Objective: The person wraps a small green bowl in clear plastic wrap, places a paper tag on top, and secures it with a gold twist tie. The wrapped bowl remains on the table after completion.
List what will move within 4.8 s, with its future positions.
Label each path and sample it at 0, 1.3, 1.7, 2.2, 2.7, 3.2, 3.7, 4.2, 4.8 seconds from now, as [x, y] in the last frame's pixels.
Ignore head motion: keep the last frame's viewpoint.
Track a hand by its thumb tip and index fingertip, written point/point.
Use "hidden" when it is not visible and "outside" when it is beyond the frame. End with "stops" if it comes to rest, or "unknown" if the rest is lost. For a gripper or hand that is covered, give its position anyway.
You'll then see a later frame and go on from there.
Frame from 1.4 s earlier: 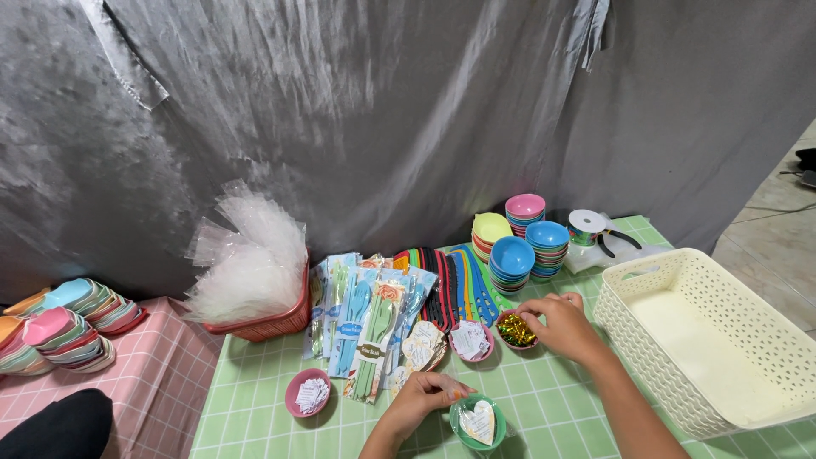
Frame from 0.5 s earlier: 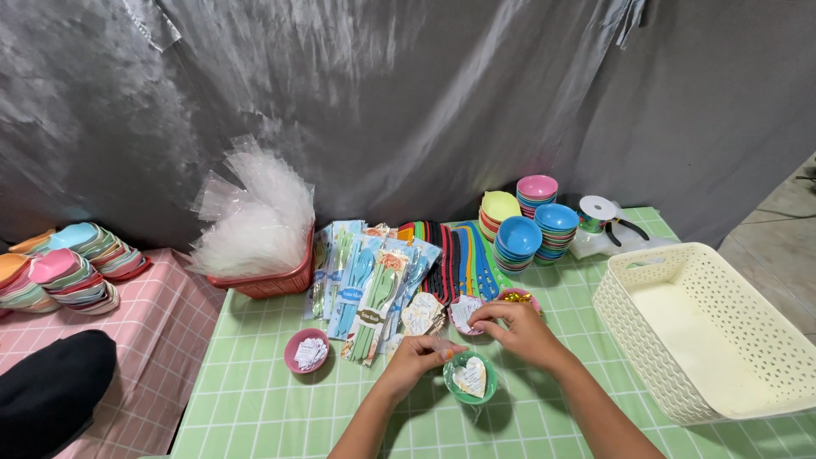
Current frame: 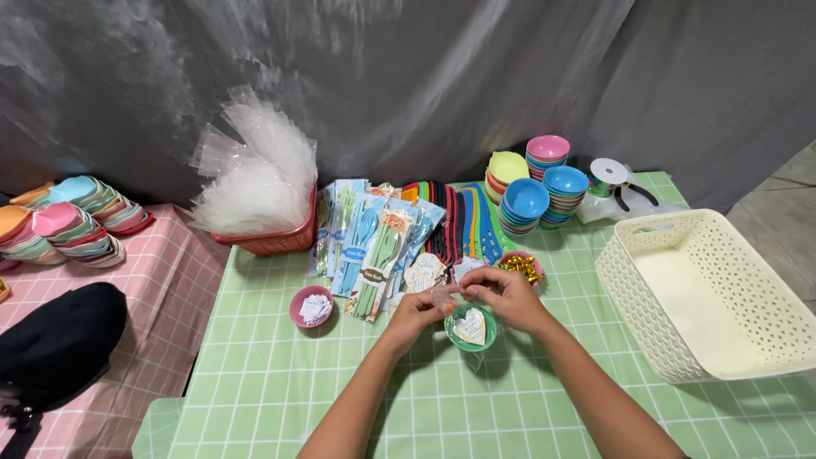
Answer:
green bowl with heart tag in clear plastic wrap: [469, 326] [461, 337] [464, 340] [463, 341] [458, 338] [453, 338] [459, 343] [462, 347] [455, 358]
gold twist tie: [459, 292] [445, 312] [451, 312] [449, 314] [444, 310] [440, 314] [446, 321] [450, 324] [442, 331]
left hand: [457, 310]/[458, 308] [450, 315]/[446, 313] [452, 317]/[448, 315] [450, 317]/[447, 315] [448, 313]/[443, 311] [445, 313]/[440, 309] [448, 316]/[443, 304] [450, 323]/[447, 305] [446, 334]/[438, 314]
right hand: [466, 288]/[457, 282] [458, 308]/[445, 305] [463, 311]/[453, 306] [464, 310]/[452, 308] [458, 309]/[446, 312] [452, 312]/[444, 315] [454, 322]/[445, 319] [447, 328]/[458, 306] [441, 340]/[439, 325]

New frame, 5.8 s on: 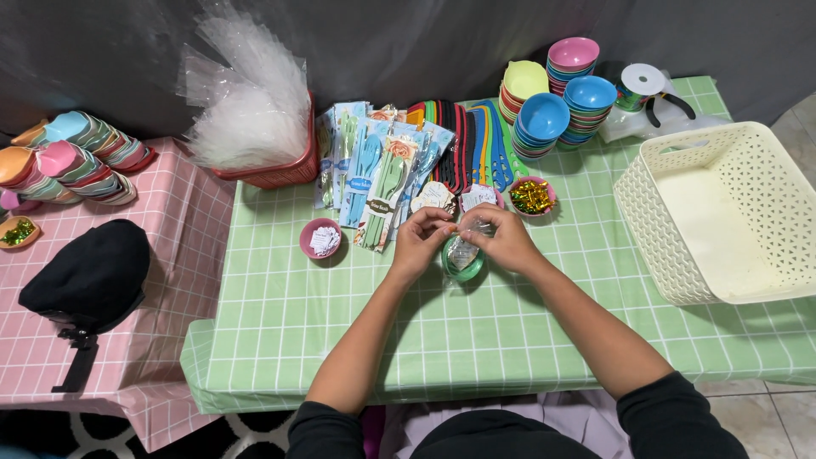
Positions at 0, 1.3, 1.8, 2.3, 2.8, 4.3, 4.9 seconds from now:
left hand: [454, 228]/[451, 213] [457, 227]/[452, 216] [462, 230]/[463, 225] [459, 230]/[459, 229] [464, 232]/[467, 231] [465, 236]/[464, 230] [464, 232]/[460, 233]
right hand: [459, 235]/[458, 227] [468, 228]/[463, 224] [469, 224]/[466, 221] stops

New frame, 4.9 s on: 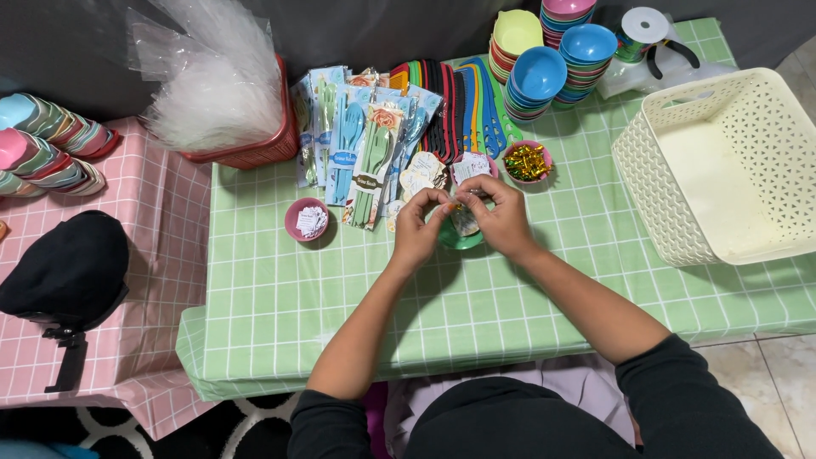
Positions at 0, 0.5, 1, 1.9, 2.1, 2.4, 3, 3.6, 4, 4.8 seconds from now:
green bowl with heart tag in clear plastic wrap: [462, 226] [458, 231] [468, 242] [457, 233] [457, 232] [461, 237] [462, 243] [459, 243] [460, 248] [466, 248]
gold twist tie: [454, 204] [454, 203] [460, 213] [453, 210] [451, 210] [454, 214] [454, 213] [456, 214] [461, 216] [466, 218]
left hand: [452, 205]/[448, 205] [456, 207]/[452, 202] [465, 217]/[460, 217] [455, 211]/[446, 208] [456, 212]/[446, 211] [455, 214]/[450, 215] [455, 212]/[449, 211] [461, 216]/[460, 207] [464, 216]/[462, 213] [467, 216]/[462, 220]
right hand: [454, 192]/[454, 192] [452, 192]/[452, 188] [457, 199]/[455, 196] [452, 207]/[451, 185] [451, 206]/[449, 200] [449, 209]/[453, 205] [454, 202]/[453, 200] [453, 204]/[459, 185] [463, 198]/[460, 179] [472, 196]/[469, 166]

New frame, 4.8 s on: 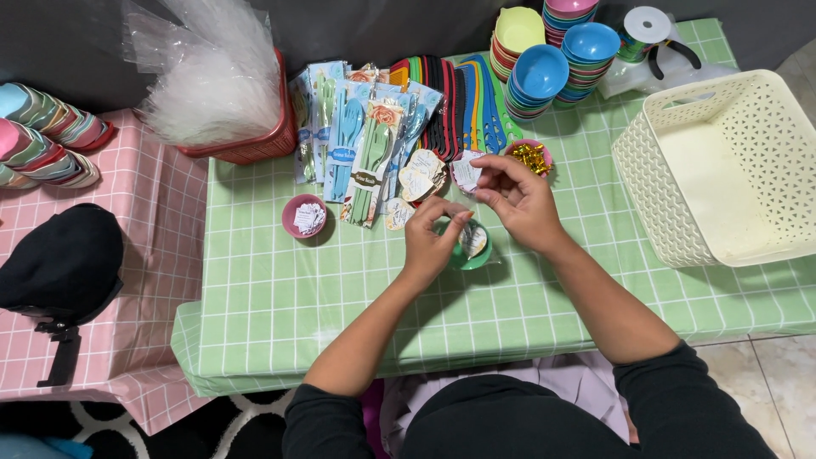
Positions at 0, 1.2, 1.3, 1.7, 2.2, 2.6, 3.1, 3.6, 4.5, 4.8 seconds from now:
gold twist tie: [469, 213] [449, 219] [449, 219] [451, 220] [456, 215] [460, 207] [464, 213] [463, 207] [459, 206] [456, 206]
left hand: [470, 211]/[465, 214] [450, 200]/[438, 210] [453, 202]/[441, 209] [441, 195]/[441, 194] [431, 200]/[429, 178] [462, 209]/[457, 201] [464, 214]/[461, 211] [464, 210]/[462, 202] [456, 209]/[450, 205] [455, 209]/[451, 206]
right hand: [476, 191]/[474, 160] [452, 224]/[450, 216] [454, 222]/[450, 215] [455, 224]/[451, 217] [461, 218]/[457, 207] [468, 204]/[462, 198] [468, 194]/[473, 205] [474, 187]/[478, 201] [466, 204]/[464, 202] [463, 206]/[462, 201]

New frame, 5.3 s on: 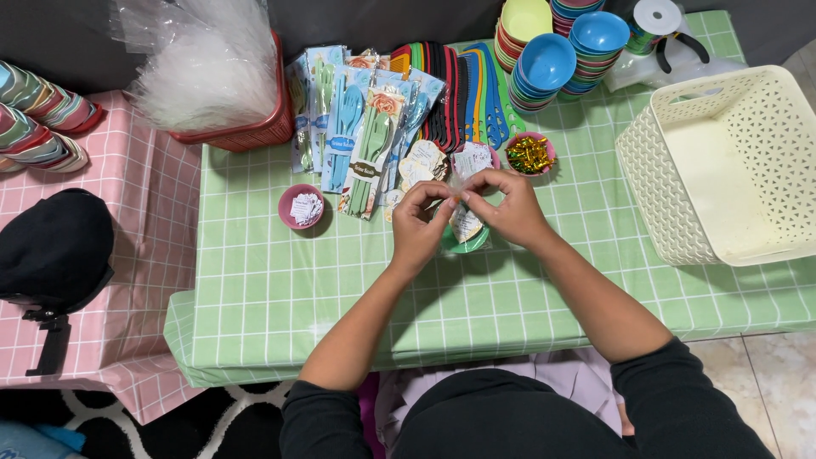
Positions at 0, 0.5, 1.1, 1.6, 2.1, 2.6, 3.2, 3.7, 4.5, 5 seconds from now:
green bowl with heart tag in clear plastic wrap: [464, 228] [469, 243] [473, 245] [468, 240] [474, 241] [469, 235] [470, 232] [470, 233] [464, 236] [463, 234]
gold twist tie: [458, 196] [462, 210] [472, 213] [467, 206] [473, 208] [464, 205] stops
left hand: [454, 198]/[449, 197] [471, 214]/[468, 203] [478, 216]/[475, 215] [467, 207]/[467, 205] [473, 210]/[473, 209] [455, 201]/[452, 202] [449, 196]/[447, 196] [444, 193]/[444, 187] [462, 205]/[462, 203] [460, 202]/[459, 199]
right hand: [463, 195]/[462, 191] [458, 202]/[460, 196] [462, 190]/[460, 189] [461, 200]/[460, 165] [472, 187]/[482, 142] [470, 214]/[473, 154] [467, 204]/[461, 197] [468, 202]/[462, 196] [477, 184]/[476, 189] [468, 201]/[467, 193]

